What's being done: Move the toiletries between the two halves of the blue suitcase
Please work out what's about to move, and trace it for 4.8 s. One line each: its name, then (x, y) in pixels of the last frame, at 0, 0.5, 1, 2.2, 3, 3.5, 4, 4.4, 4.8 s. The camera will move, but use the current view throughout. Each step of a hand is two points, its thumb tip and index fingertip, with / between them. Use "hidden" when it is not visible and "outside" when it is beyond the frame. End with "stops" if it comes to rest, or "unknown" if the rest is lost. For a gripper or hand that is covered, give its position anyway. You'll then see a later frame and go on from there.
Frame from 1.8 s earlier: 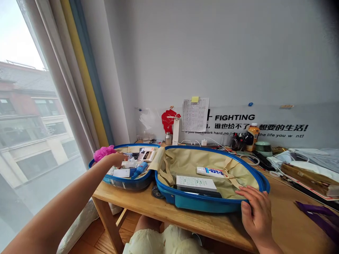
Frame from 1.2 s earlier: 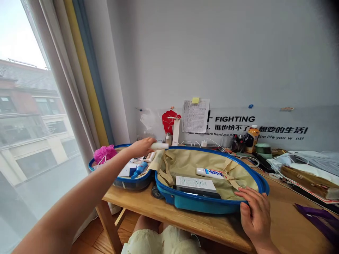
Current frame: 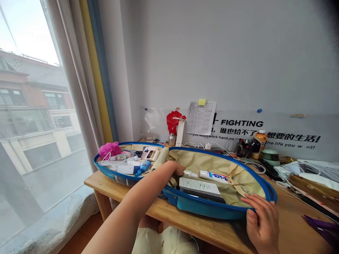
box of cotton swabs: (151, 153) (151, 153) (151, 153) (151, 153) (151, 153) (161, 147) (174, 140) (239, 185) (240, 191)
left hand: (183, 176)/(185, 172) (148, 148)/(147, 143) (127, 160)/(126, 155) (179, 169)/(184, 165) (183, 166)/(187, 159) unknown

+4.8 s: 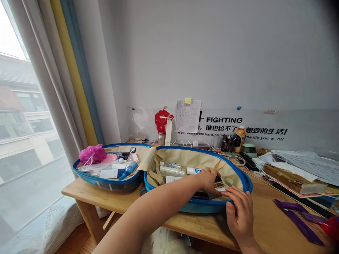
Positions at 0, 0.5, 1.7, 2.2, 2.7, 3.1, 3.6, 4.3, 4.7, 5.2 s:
box of cotton swabs: (219, 184) (192, 182) (188, 189) (188, 189) (188, 189) (188, 189) (188, 189) (184, 185) (194, 179) (218, 187)
flat white and blue box: (111, 174) (111, 174) (107, 171) (192, 163) (219, 184) (220, 187) (217, 187) (214, 188) (214, 188) hidden
left hand: (221, 198)/(219, 174) (190, 194)/(194, 172) (123, 166)/(113, 160) (197, 162)/(181, 148) (226, 197)/(212, 173) (223, 198)/(214, 179) unknown

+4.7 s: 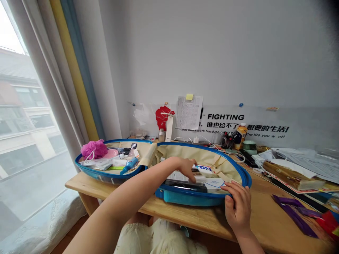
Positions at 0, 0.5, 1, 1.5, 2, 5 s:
box of cotton swabs: (195, 174) (218, 182) (214, 182) stops
small blue bottle: (129, 165) (129, 165) (129, 165) (131, 163) (137, 146) (193, 161)
left hand: (195, 184)/(197, 164) (219, 195)/(218, 177) (202, 161)/(203, 162) (139, 161)/(126, 166) (142, 150)/(135, 152) unknown

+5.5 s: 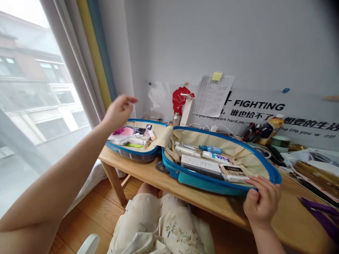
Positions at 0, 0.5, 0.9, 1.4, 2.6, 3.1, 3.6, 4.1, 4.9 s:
small clear vial: hidden (140, 132) (139, 127) hidden (189, 142) stops
small white and orange box: (152, 135) (152, 135) (152, 135) (152, 135) (152, 135) (152, 132) (153, 129) (188, 132) (191, 140)
left hand: (137, 110)/(135, 105) (141, 136)/(140, 132) (143, 131)/(141, 128) unknown

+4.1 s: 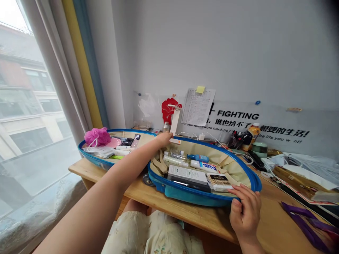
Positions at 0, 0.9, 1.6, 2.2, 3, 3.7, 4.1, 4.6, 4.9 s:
small white and orange box: (175, 141) (178, 149) stops
small white rectangular box: hidden hidden (127, 148) (127, 143) (174, 154) stops
lime green stick: (118, 157) (118, 157) (118, 157) (118, 157) (118, 157) (118, 157) (123, 157) (127, 143) (168, 147)
left hand: (171, 142)/(171, 138) (156, 129)/(159, 129) (119, 156)/(124, 152) (124, 144)/(126, 142) (172, 154)/(171, 151) (131, 141)/(135, 140) (118, 160)/(124, 156) (128, 146)/(126, 147) (165, 148)/(166, 146)

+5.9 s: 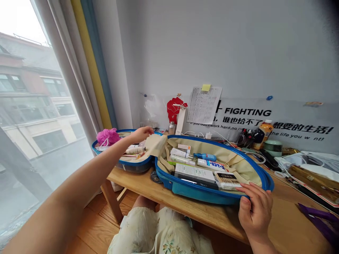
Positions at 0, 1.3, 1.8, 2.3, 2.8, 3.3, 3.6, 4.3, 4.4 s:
thin small makeup tool: (130, 156) hidden (144, 151) (145, 151) (148, 138) (195, 158) (195, 157) (197, 153) (197, 153)

